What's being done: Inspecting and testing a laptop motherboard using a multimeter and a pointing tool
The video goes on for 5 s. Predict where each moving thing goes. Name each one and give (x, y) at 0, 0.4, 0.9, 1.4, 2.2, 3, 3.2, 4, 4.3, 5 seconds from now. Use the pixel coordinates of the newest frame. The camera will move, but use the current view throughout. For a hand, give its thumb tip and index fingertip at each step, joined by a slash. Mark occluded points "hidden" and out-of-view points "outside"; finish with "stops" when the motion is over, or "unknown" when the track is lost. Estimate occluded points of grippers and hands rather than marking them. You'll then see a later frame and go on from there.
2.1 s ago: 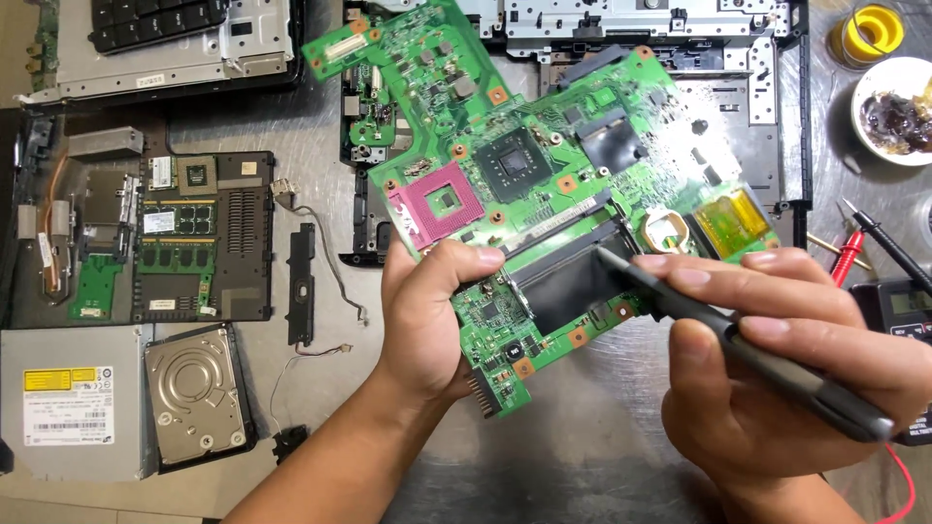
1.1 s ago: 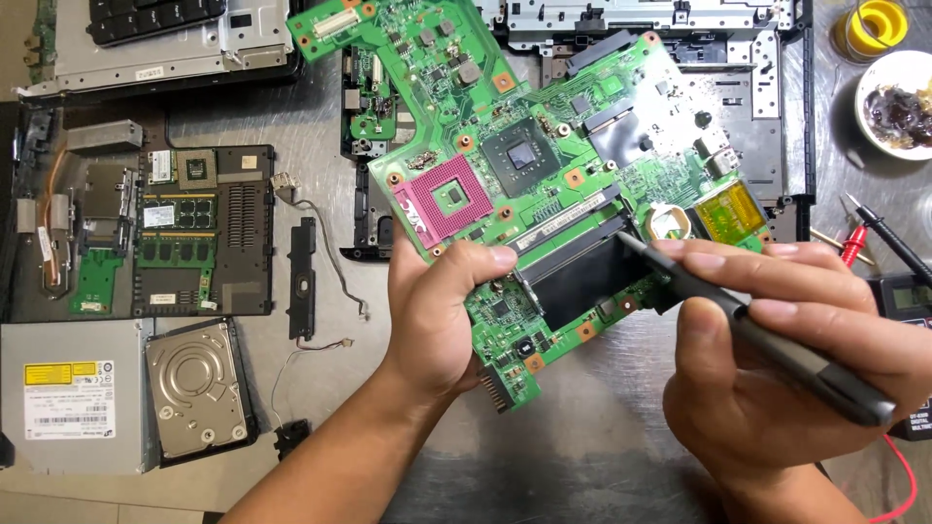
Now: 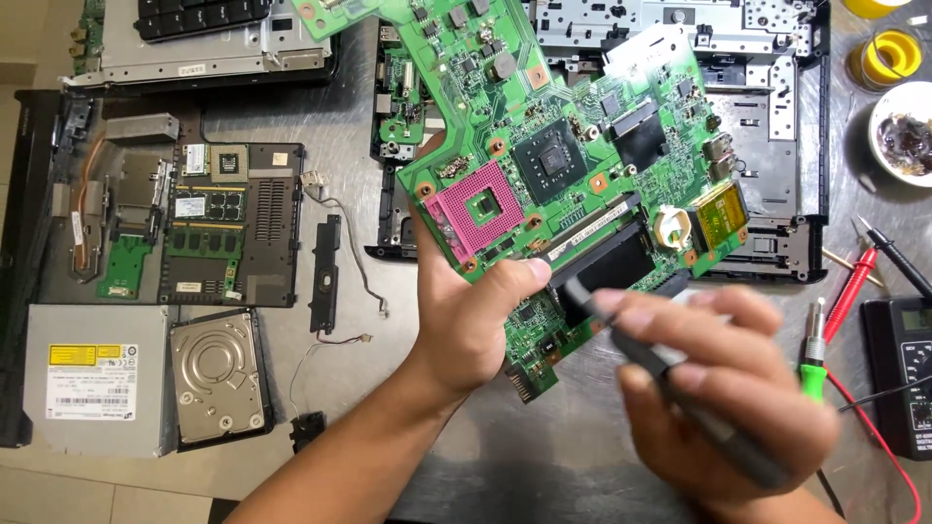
green laptop motherboard: (582, 201) (587, 203) (587, 200) (648, 244) (669, 245) (669, 242) (662, 243) (663, 244) (662, 253) (613, 232)
gray pen-like pointing tool: (673, 378) (678, 379) (710, 378) (836, 325) (816, 373) (816, 369) (832, 375) (800, 356) (878, 316) (920, 240)
left hand: (537, 256)/(465, 146) (540, 264)/(468, 142) (540, 272)/(459, 146) (595, 334)/(582, 249) (595, 328)/(578, 248) (592, 327)/(576, 244) (588, 327)/(572, 245) (591, 329)/(560, 222) (596, 332)/(561, 225) (532, 256)/(494, 155)
right hand: (637, 364)/(703, 386) (642, 366)/(709, 386) (684, 368)/(748, 362) (810, 323)/(884, 313) (748, 330)/outside (749, 324)/outside (772, 328)/outside (754, 338)/outside (815, 300)/outside outside

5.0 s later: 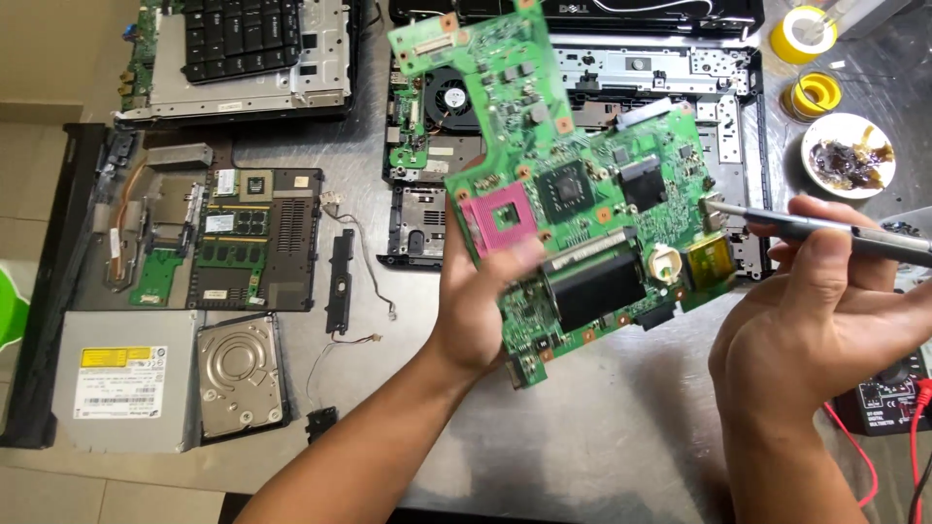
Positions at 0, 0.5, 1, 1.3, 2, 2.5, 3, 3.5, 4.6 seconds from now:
green laptop motherboard: (585, 227) (535, 203) (516, 204) (513, 204) (533, 210) (543, 202) (535, 190) stops
gray pen-like pointing tool: (823, 230) (707, 357) (664, 350) (698, 333) (724, 347) (685, 349) (779, 403) (737, 396) (784, 405)
left hand: (522, 245)/(488, 170) (408, 181)/(515, 154) (415, 191)/(428, 160) (448, 211)/(428, 157) (476, 207)/(532, 185) (470, 202)/(511, 180) (453, 199)/(484, 177) (450, 204)/(483, 171) (443, 208)/(471, 188)
right hand: (834, 228)/(920, 228) (665, 349)/(721, 337) (639, 353)/(686, 336) (664, 325)/(707, 317) (685, 358)/(734, 327) (660, 357)/(709, 330) (772, 423)/(813, 392) (723, 403)/(765, 376) (781, 424)/(807, 388)

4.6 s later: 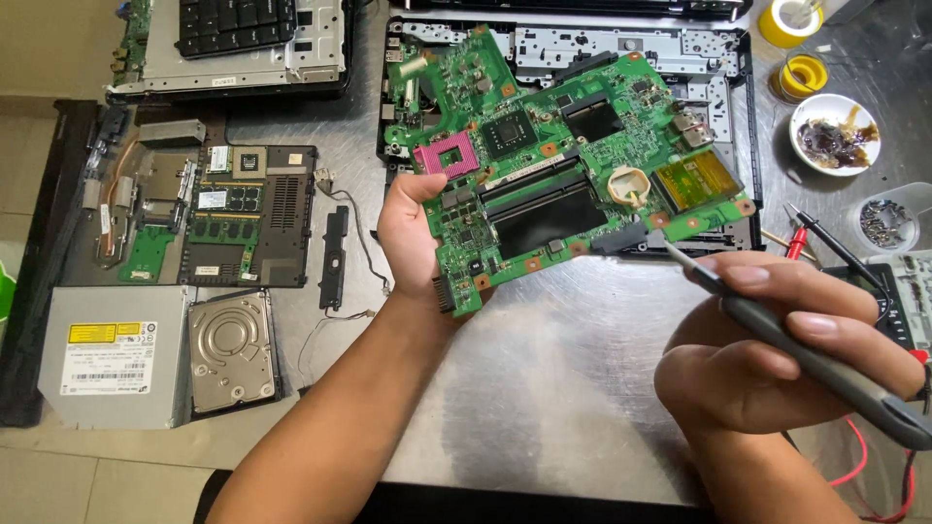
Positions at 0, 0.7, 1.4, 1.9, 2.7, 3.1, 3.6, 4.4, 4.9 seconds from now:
green laptop motherboard: (536, 159) (547, 172) (569, 200) (603, 158) (606, 174) (618, 185) (618, 178) (599, 150) (545, 189)
gray pen-like pointing tool: (789, 344) (767, 330) (787, 206) (786, 226) (784, 265) (792, 287) (779, 291) (787, 246) (709, 237)
left hand: (445, 178)/(472, 158) (456, 194)/(471, 143) (460, 201)/(475, 181) (390, 203)/(538, 137) (540, 211)/(539, 226) (540, 215)/(585, 215) (539, 214)/(581, 215) (517, 226)/(582, 223) (522, 292)/(558, 165)
right hand: (788, 358)/(812, 328) (742, 330)/(780, 309) (773, 188)/(759, 198) (722, 224)/(770, 223) (739, 257)/(760, 262) (724, 286)/(761, 286) (728, 290)/(753, 286) (715, 244)/(759, 249) (664, 259)/(693, 251)

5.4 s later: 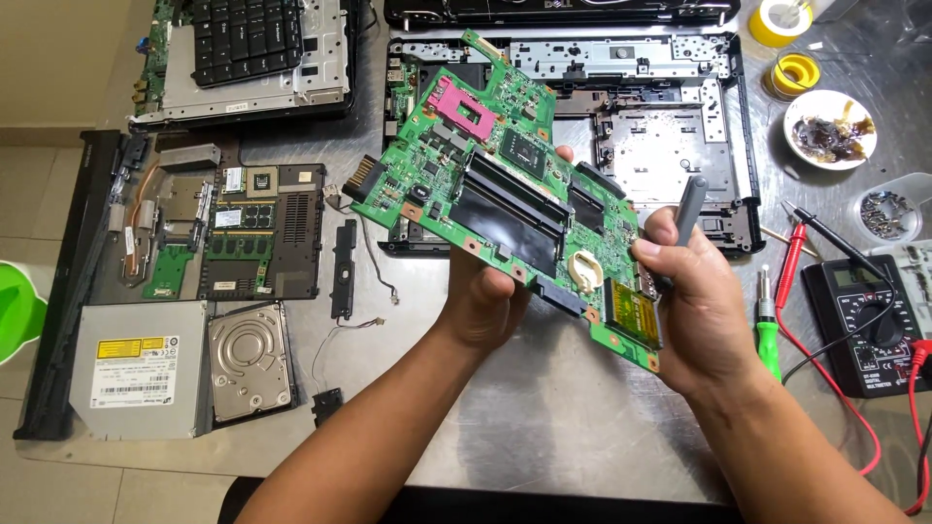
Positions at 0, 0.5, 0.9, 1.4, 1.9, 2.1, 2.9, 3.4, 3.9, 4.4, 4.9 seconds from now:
green laptop motherboard: (527, 180) (512, 175) (526, 182) (521, 179) (523, 181) (527, 182) (536, 187) (539, 188) (550, 199) stops
gray pen-like pointing tool: (681, 230) (765, 250) (714, 244) (709, 254) (671, 271) (650, 279) (659, 284) (656, 281) (665, 284) stops
left hand: (513, 279)/(524, 164) (495, 270)/(506, 134) (513, 288)/(527, 145) (510, 284)/(522, 143) (528, 279)/(522, 149) (537, 278)/(522, 150) (551, 290)/(535, 159) (551, 295)/(541, 162) (563, 306)/(553, 172) (561, 311)/(555, 174) (565, 317)/(560, 175)
right hand: (637, 255)/(666, 244) (852, 233)/(762, 224) (733, 248)/(698, 228) (723, 244)/(690, 236) (658, 269)/(658, 245) (624, 292)/(638, 251) (632, 303)/(644, 257) (631, 303)/(641, 255) (636, 300)/(651, 258) stops

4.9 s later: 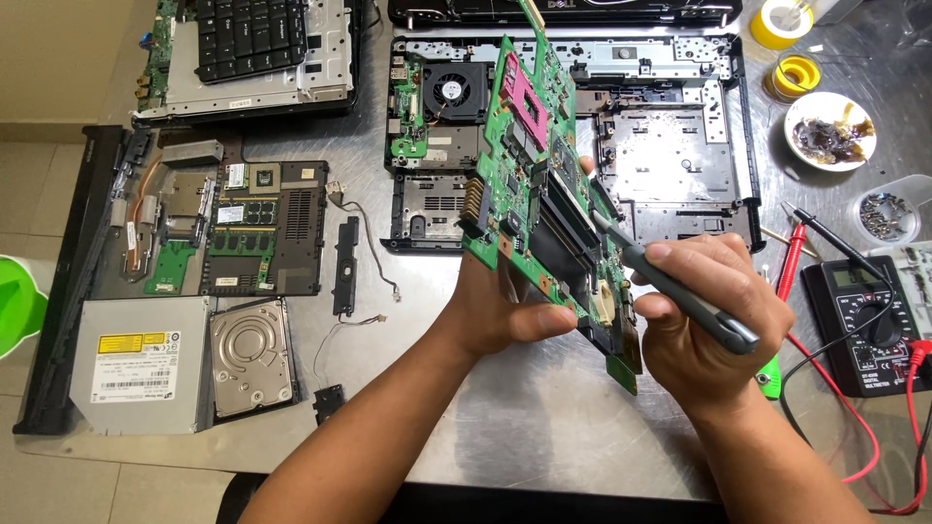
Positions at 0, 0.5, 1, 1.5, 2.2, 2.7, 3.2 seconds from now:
green laptop motherboard: (562, 196) (562, 197) (515, 187) (508, 190) (543, 210) stops
gray pen-like pointing tool: (676, 284) (679, 285) (820, 281) (797, 277) (633, 266) (621, 287) (631, 275)
left hand: (575, 315)/(569, 174) (575, 315)/(571, 173) (395, 190)/(478, 142) (415, 196)/(483, 124) (522, 217)/(550, 155) (531, 223)/(551, 143) (526, 221)/(553, 147)
right hand: (647, 302)/(665, 258) (650, 303)/(668, 259) (864, 330)/(845, 268) (836, 306)/(818, 252) (611, 260)/(620, 248) (596, 276)/(606, 269) (606, 269)/(613, 261)

